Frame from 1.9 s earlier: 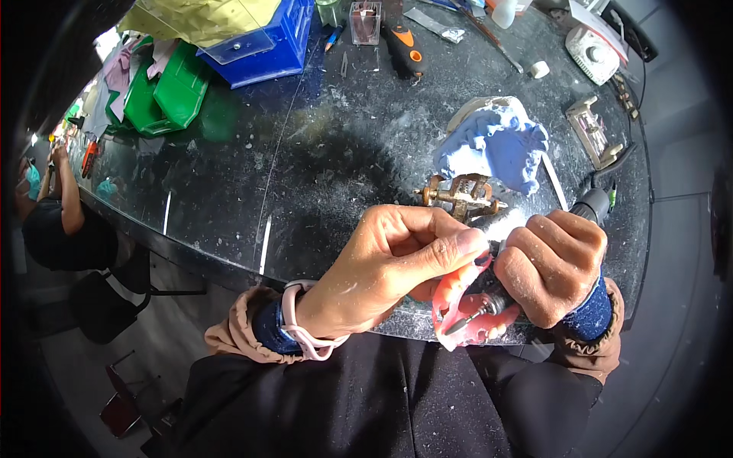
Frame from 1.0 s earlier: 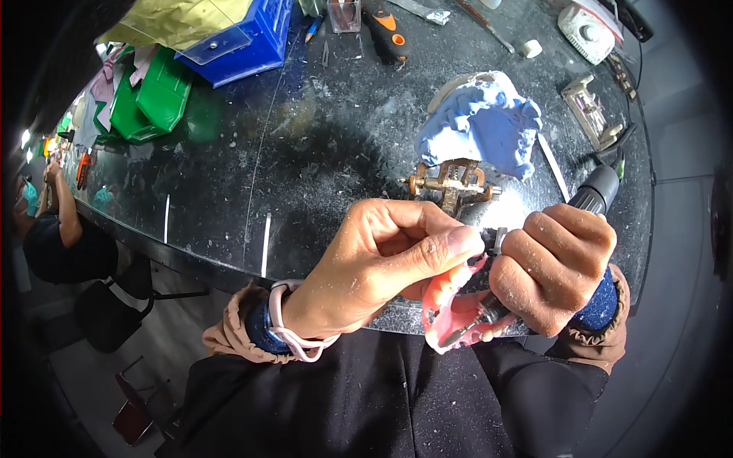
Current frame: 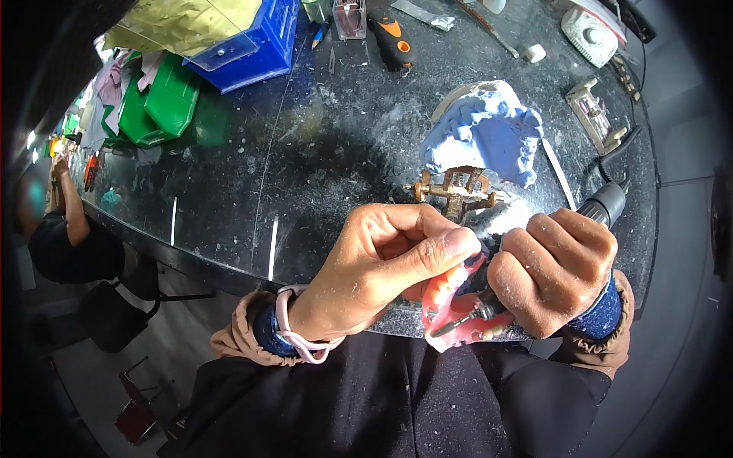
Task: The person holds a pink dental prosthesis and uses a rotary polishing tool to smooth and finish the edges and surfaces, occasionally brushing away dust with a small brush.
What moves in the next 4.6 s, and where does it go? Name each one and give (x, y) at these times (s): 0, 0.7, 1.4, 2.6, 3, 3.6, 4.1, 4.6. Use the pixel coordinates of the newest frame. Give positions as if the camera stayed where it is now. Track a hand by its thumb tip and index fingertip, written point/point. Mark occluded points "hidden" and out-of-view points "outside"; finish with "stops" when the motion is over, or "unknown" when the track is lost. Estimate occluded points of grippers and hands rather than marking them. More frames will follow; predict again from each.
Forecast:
pink dental prosthesis: (451, 311) (461, 310) (506, 288) (409, 305) (408, 302) (448, 260) (443, 287) (419, 325)
rotary polishing handpiece: (538, 261) (566, 227) (625, 261) (548, 295) (552, 291) (587, 311) (532, 331) (561, 339)
left hand: (456, 243)/(472, 253) (441, 232)/(442, 253) (462, 367)/(423, 318) (440, 380)/(435, 376) (460, 341)/(449, 342) (446, 331)/(405, 331) (422, 354)/(390, 332) (402, 393)/(382, 393)
right hand: (515, 280)/(522, 262) (513, 236)/(551, 211) (539, 297)/(552, 247) (454, 348)/(530, 290) (463, 333)/(514, 266) (503, 318)/(514, 250) (484, 340)/(459, 309) (456, 382)/(506, 313)

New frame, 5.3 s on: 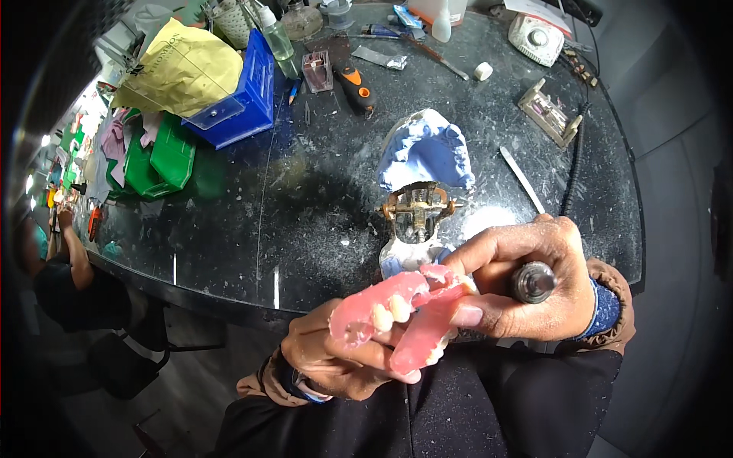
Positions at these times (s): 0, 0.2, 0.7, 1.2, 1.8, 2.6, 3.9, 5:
pink dental prosthesis: (401, 315) (393, 309) (389, 328) (364, 332) (361, 321) (359, 322) (370, 331) (376, 330)
rotary polishing handpiece: (535, 282) (527, 282) (511, 285) (504, 259) (495, 261) (501, 262) (500, 273) (501, 274)
left hand: (419, 378)/(394, 370) (391, 387)/(403, 346) (402, 356)/(418, 313) (376, 363)/(403, 312) (376, 345)/(402, 299) (347, 342)/(393, 316) (390, 344)/(394, 269) (397, 347)/(392, 276)
right hand: (456, 327)/(439, 288) (451, 314)/(433, 272) (440, 329)/(420, 278) (438, 337)/(494, 256) (424, 336)/(491, 264) (434, 345)/(501, 261) (421, 335)/(500, 270) (421, 331)/(495, 262)

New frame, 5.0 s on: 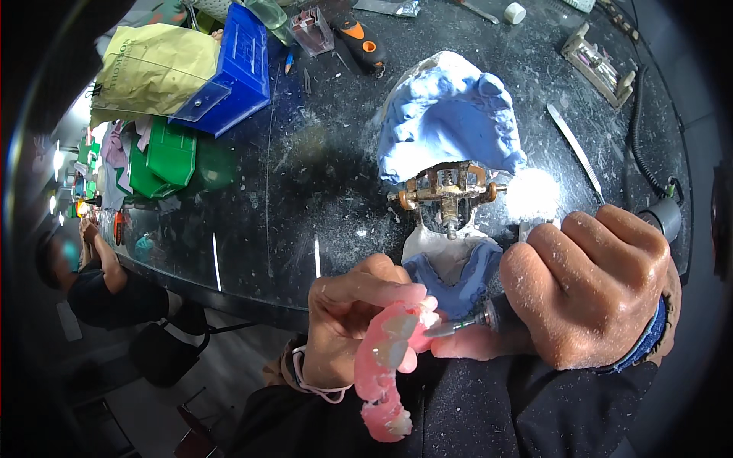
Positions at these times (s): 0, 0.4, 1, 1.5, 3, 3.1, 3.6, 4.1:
pink dental prosthesis: (387, 361) (391, 361) (385, 345) (360, 339) (356, 336) (361, 341) (381, 342) (385, 353)
rotary polishing handpiece: (554, 289) (555, 289) (540, 280) (541, 277) (537, 277) (538, 270) (539, 269) (547, 266)
left hand: (414, 377)/(410, 294) (415, 376)/(412, 296) (402, 356)/(405, 267) (376, 337)/(384, 278) (375, 374)/(380, 280) (383, 375)/(386, 278) (398, 359)/(391, 284) (392, 371)/(388, 297)
right hand: (448, 353)/(547, 273) (446, 351)/(549, 276) (442, 346)/(527, 276) (444, 344)/(529, 284) (445, 333)/(528, 275) (457, 312)/(522, 267) (464, 302)/(520, 266) (520, 281)/(526, 264)

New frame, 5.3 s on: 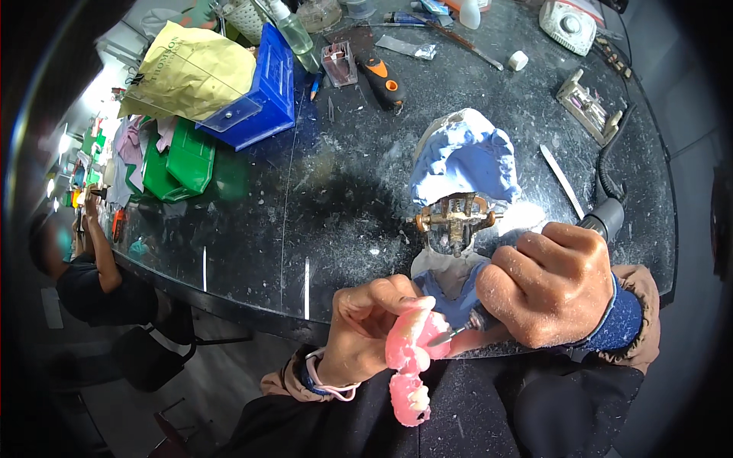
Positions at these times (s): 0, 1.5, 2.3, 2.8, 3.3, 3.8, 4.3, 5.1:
pink dental prosthesis: (412, 354) (402, 329) (474, 310) (475, 304) (474, 297) (470, 296) (467, 289) (462, 286)
rotary polishing handpiece: (531, 281) (558, 325) (532, 310) (530, 306) (528, 302) (523, 302) stops
left hand: (422, 364)/(420, 312) (320, 355)/(387, 284) (445, 386)/(446, 327) (449, 376)/(446, 317) (452, 368)/(451, 307) (451, 361)/(450, 309) (449, 354)/(450, 309) (451, 346)/(448, 305)
right hand: (473, 313)/(512, 281) (472, 343)/(482, 318) (454, 363)/(465, 288) (452, 358)/(456, 291) (457, 348)/(468, 302) (451, 352)/(474, 289) (451, 345)/(475, 286) (458, 339)/(486, 283)

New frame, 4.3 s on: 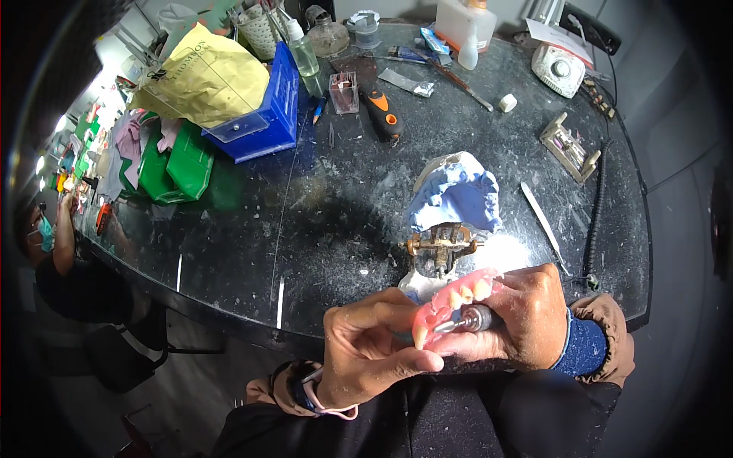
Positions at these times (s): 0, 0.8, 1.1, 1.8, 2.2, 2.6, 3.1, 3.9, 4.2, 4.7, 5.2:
pink dental prosthesis: (450, 305) (446, 302) (443, 303) (442, 312) (444, 313) (443, 306) (436, 304) (429, 302) (427, 305) (434, 306) (433, 305)
rotary polishing handpiece: (499, 315) (498, 317) (494, 319) (493, 322) (493, 319) (488, 312) (487, 317) (481, 323) stops
left hand: (434, 362)/(435, 322) (435, 356)/(433, 319) (436, 357)/(430, 320) (428, 365)/(425, 325) (426, 363)/(428, 323) (424, 352)/(427, 309) (429, 351)/(423, 310) (424, 354)/(415, 312) (420, 337)/(412, 309) (422, 348)/(420, 318) (418, 353)/(421, 313)
right hand: (435, 355)/(456, 304) (441, 351)/(466, 302) (433, 349)/(476, 307) (435, 352)/(464, 303) (435, 363)/(464, 305) (434, 354)/(469, 309) (431, 355)/(472, 314) (431, 356)/(472, 313) (430, 353)/(464, 302) (432, 349)/(469, 306) (432, 356)/(463, 309)

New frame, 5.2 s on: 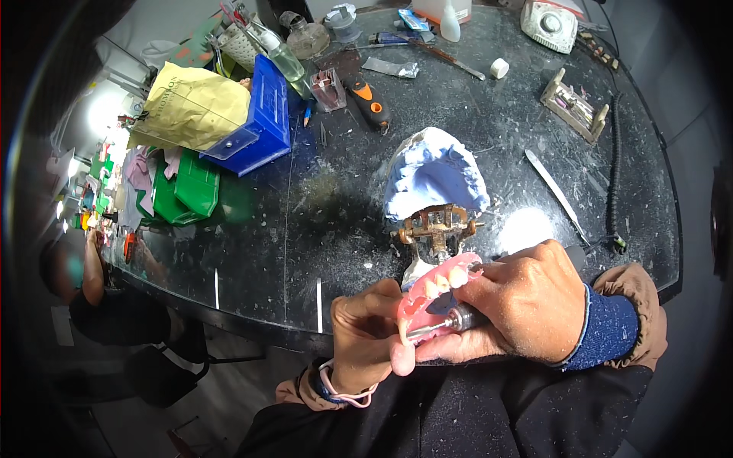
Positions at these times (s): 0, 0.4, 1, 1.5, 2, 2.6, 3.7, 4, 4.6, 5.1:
pink dental prosthesis: (432, 295) (432, 297) (431, 295) (432, 294) (435, 296) (435, 289) (430, 293) (430, 293) (400, 345) (415, 351)
rotary polishing handpiece: (490, 306) (489, 310) (488, 307) (490, 305) (494, 298) (497, 297) (491, 306) (491, 308) (520, 311) (515, 320)
left hand: (415, 348)/(422, 305) (411, 351)/(423, 303) (409, 347)/(421, 303) (414, 341)/(421, 303) (409, 341)/(425, 299) (415, 338)/(430, 292) (395, 322)/(417, 287) (398, 338)/(422, 297) (440, 378)/(439, 334) (440, 378)/(431, 351)
right hand: (440, 348)/(471, 296) (433, 355)/(475, 302) (439, 347)/(474, 299) (433, 352)/(479, 303) (430, 346)/(474, 298) (432, 352)/(473, 301) (428, 342)/(484, 298) (435, 350)/(484, 300) (440, 366)/(508, 300) (453, 345)/(511, 302)

